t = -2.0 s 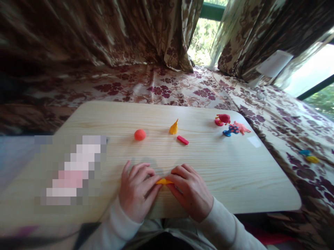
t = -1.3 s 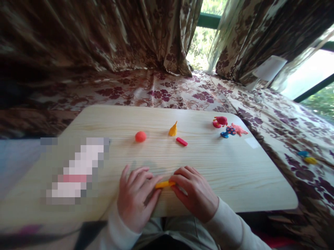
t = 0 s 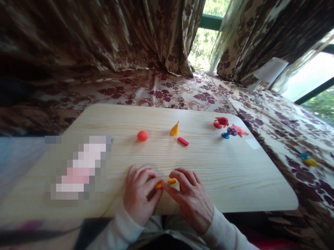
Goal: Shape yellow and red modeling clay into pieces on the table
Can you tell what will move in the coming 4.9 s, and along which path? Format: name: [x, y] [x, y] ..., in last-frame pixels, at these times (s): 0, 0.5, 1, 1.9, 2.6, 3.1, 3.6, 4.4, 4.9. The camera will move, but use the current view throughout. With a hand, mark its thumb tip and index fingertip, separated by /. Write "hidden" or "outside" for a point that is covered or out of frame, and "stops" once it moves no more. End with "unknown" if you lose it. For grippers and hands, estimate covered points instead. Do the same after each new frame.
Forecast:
left hand: [160, 185]/[163, 183] [158, 185]/[163, 183] [160, 184]/[165, 182] [158, 178]/[161, 174] [161, 190]/[163, 181] [155, 183]/[163, 176] [160, 186]/[162, 180] [164, 188]/[165, 181] [162, 180]/[166, 176]
right hand: [171, 190]/[157, 184] [168, 194]/[154, 186] [175, 184]/[167, 180] [178, 178]/[170, 178] [185, 185]/[175, 174] [177, 182]/[171, 174] [179, 178]/[173, 169] [179, 178]/[172, 169] [178, 182]/[172, 175]

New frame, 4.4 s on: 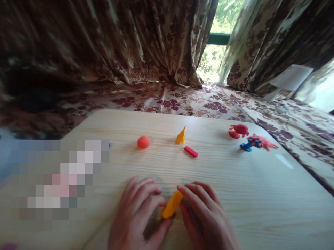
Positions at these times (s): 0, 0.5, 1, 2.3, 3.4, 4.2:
yellow clay bar: [173, 204] [171, 202] [174, 182] [170, 183] [173, 183] [174, 182]
left hand: [163, 214]/[164, 205] [160, 203]/[167, 197] [157, 185]/[162, 176] [162, 187]/[165, 175] [161, 185]/[164, 167] [162, 186]/[167, 176]
right hand: [185, 202]/[175, 188] [183, 209]/[175, 197] [185, 173]/[174, 171] [178, 188]/[166, 181] [170, 197]/[162, 184] [190, 183]/[182, 184]

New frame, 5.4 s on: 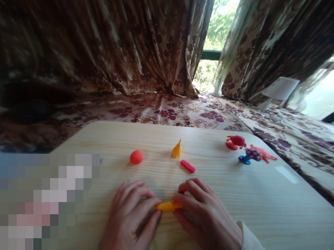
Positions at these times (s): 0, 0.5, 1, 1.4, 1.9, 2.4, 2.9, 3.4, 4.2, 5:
left hand: [155, 211]/[159, 202] [155, 210]/[161, 200] [156, 213]/[161, 205] [155, 212]/[159, 195] [156, 210]/[161, 199] [157, 211]/[160, 198] [161, 212]/[158, 205] [156, 209]/[158, 203] [153, 210]/[159, 200] [155, 216]/[156, 196]
right hand: [177, 208]/[174, 209] [176, 210]/[173, 214] [174, 209]/[166, 206] [185, 198]/[171, 191] [173, 210]/[166, 205] [179, 206]/[170, 195] [173, 205]/[164, 198] [167, 207]/[158, 202] [171, 207]/[164, 206] [172, 208]/[173, 201]

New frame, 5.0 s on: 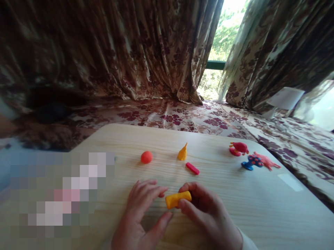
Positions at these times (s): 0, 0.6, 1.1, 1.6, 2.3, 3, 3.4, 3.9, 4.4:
yellow clay bar: [178, 199] [175, 205] [172, 211] [172, 212] [174, 208] [173, 207] [171, 212] [176, 213] [177, 215]
left hand: [165, 208]/[166, 191] [160, 213]/[170, 200] [162, 216]/[171, 202] [161, 215]/[169, 201] [161, 213]/[169, 197] [160, 212]/[164, 209] [161, 215]/[165, 214] [160, 214]/[168, 207] [164, 215]/[170, 207]
right hand: [180, 200]/[180, 197] [180, 200]/[174, 201] [180, 200]/[175, 203] [179, 202]/[175, 205] [183, 196]/[179, 201] [180, 202]/[177, 203] [178, 203]/[174, 207] [173, 223]/[163, 209] [172, 224]/[161, 213]

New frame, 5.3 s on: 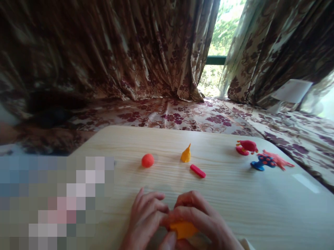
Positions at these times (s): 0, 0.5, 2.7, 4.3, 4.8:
yellow clay bar: [183, 229] [186, 229] [179, 217] hidden [181, 217]

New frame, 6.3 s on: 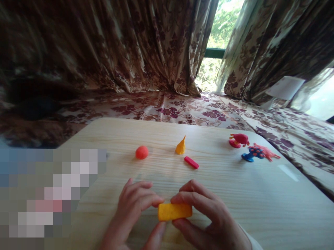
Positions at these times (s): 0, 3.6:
right hand: [176, 216]/[170, 205] [183, 209]/[179, 203]

